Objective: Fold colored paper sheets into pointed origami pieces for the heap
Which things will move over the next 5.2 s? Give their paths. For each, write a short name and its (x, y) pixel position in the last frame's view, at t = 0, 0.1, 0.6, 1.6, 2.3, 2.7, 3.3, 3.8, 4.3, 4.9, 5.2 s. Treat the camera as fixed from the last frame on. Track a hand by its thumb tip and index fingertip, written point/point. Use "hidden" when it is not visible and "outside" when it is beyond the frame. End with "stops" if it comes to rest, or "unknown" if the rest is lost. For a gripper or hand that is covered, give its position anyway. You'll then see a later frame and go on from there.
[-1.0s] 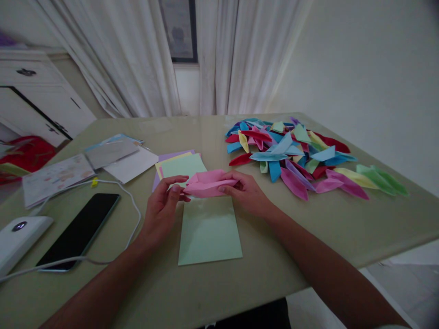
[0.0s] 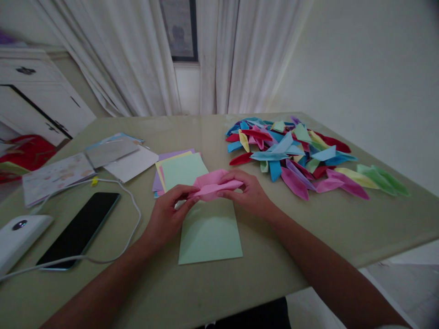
left hand: (198, 196)/(199, 191) (197, 195)/(199, 191) (197, 197)/(200, 193) (195, 195)/(198, 195) (196, 195)/(198, 192) (191, 191)/(195, 196) (200, 201)/(202, 201) (196, 193)/(197, 199) (197, 195)/(194, 197) (201, 200)/(198, 197) (199, 199)/(200, 201)
right hand: (218, 194)/(220, 185) (218, 193)/(220, 186) (219, 193)/(220, 184) (224, 179)/(228, 188) (225, 178)/(227, 182) (228, 173)/(228, 180) (226, 176)/(230, 176) (223, 180)/(225, 184) (220, 184)/(223, 194) (216, 195)/(220, 198) (220, 187)/(225, 198)

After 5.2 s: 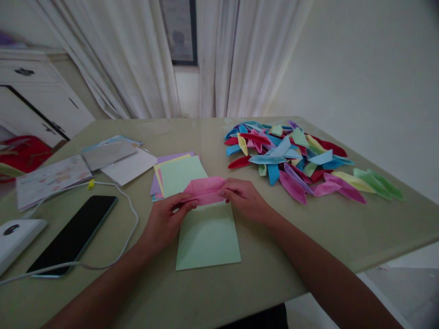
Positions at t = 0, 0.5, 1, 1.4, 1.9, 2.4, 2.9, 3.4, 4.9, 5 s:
pink origami paper: (206, 191) (210, 194) (208, 193) (199, 183) (213, 187) (204, 193) (206, 190) (205, 193) (206, 200) (206, 200)
left hand: (197, 203)/(199, 205) (200, 204)/(199, 207) (200, 207)/(198, 207) (198, 208)/(202, 202) (201, 217)/(212, 199) (191, 198)/(192, 187) (190, 198)/(195, 194) (189, 196)/(196, 197) (197, 201)/(199, 198) (197, 202)/(199, 199)
right hand: (218, 191)/(223, 202) (221, 185)/(230, 200) (219, 189)/(220, 193) (209, 210)/(205, 187) (215, 209)/(213, 201) (224, 198)/(213, 198) (217, 194)/(216, 186) (220, 187)/(216, 195) (216, 195)/(214, 204) (215, 197)/(214, 206)

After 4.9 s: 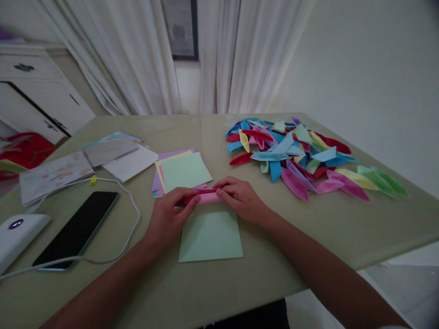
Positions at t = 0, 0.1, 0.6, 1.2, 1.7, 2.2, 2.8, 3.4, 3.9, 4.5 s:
pink origami paper: (208, 196) (208, 196) (208, 198) (210, 197) (209, 196) (210, 192) (206, 188) (203, 196) (200, 205) (197, 206)
left hand: (199, 198)/(200, 194) (199, 198)/(201, 195) (202, 206)/(202, 199) (200, 203)/(206, 200) (198, 200)/(202, 198) (197, 196)/(199, 199) (195, 195)/(197, 193) (196, 201)/(205, 196) (202, 212)/(203, 200) (206, 215)/(199, 195)
right hand: (217, 191)/(215, 200) (216, 193)/(216, 202) (215, 194)/(213, 197) (219, 191)/(219, 200) (215, 201)/(214, 193) (216, 197)/(216, 190) (217, 196)/(216, 186) (214, 201)/(213, 192) (212, 208)/(215, 206) (214, 203)/(211, 200)

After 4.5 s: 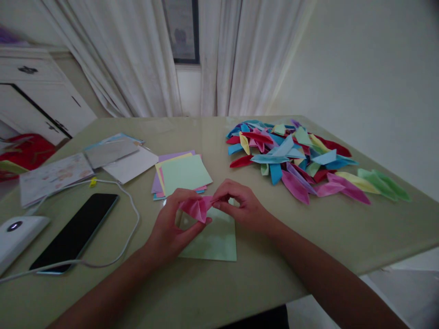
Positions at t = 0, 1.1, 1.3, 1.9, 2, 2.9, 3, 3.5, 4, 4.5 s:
pink origami paper: (198, 208) (199, 216) (200, 217) (200, 221) (200, 223) (204, 213) (205, 213) (204, 219) (204, 199) (207, 193)
left hand: (206, 217)/(200, 198) (210, 219)/(206, 206) (210, 220)/(207, 207) (208, 221)/(204, 215) (209, 221)/(204, 217) (204, 212)/(210, 216) (204, 212)/(211, 217) (204, 211)/(208, 220) (201, 210)/(198, 201) (200, 203)/(193, 192)
right hand: (214, 206)/(212, 203) (209, 222)/(208, 212) (210, 218)/(209, 210) (209, 224)/(208, 212) (210, 225)/(208, 213) (212, 217)/(210, 212) (212, 219)/(210, 213) (213, 221)/(210, 214) (219, 198)/(220, 192) (222, 194)/(219, 187)

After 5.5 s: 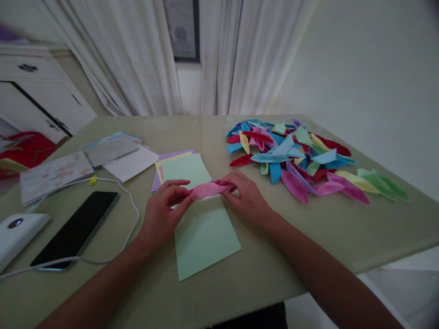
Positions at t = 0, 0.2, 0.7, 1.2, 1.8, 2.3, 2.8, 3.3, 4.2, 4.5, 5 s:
left hand: (194, 195)/(192, 196) (197, 198)/(194, 196) (191, 196)/(194, 194) (196, 200)/(196, 196) (191, 195)/(195, 195) (196, 200)/(200, 190) (195, 201)/(202, 196) (194, 201)/(199, 196) (199, 200)/(194, 186) (199, 202)/(194, 191) (199, 204)/(200, 193)
right hand: (225, 191)/(219, 187) (225, 190)/(219, 186) (224, 190)/(218, 186) (224, 189)/(218, 186) (223, 190)/(217, 187) (220, 193)/(214, 190) (220, 195)/(212, 190) (219, 195)/(211, 191) (217, 197)/(210, 188) (212, 205)/(209, 189) (209, 212)/(206, 190)

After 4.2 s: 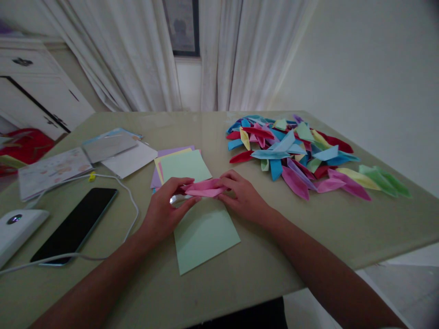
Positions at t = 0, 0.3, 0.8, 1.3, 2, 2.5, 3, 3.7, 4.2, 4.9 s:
pink origami paper: (205, 188) (206, 189) (209, 192) (210, 192) (211, 196) (210, 199) (207, 199) (211, 192) (210, 189) (211, 188)
left hand: (198, 197)/(194, 182) (199, 198)/(194, 187) (199, 200)/(200, 190) (199, 200)/(200, 189) (197, 201)/(203, 197) (197, 201)/(199, 201) (197, 202)/(202, 200) (197, 201)/(203, 196) (197, 198)/(202, 193) (194, 197)/(197, 190)
right hand: (217, 194)/(210, 185) (212, 202)/(209, 186) (208, 209)/(205, 187) (208, 205)/(205, 186) (209, 205)/(206, 193) (210, 205)/(204, 198) (214, 204)/(206, 196) (219, 193)/(215, 188) (219, 190)/(216, 185) (222, 187)/(217, 181)

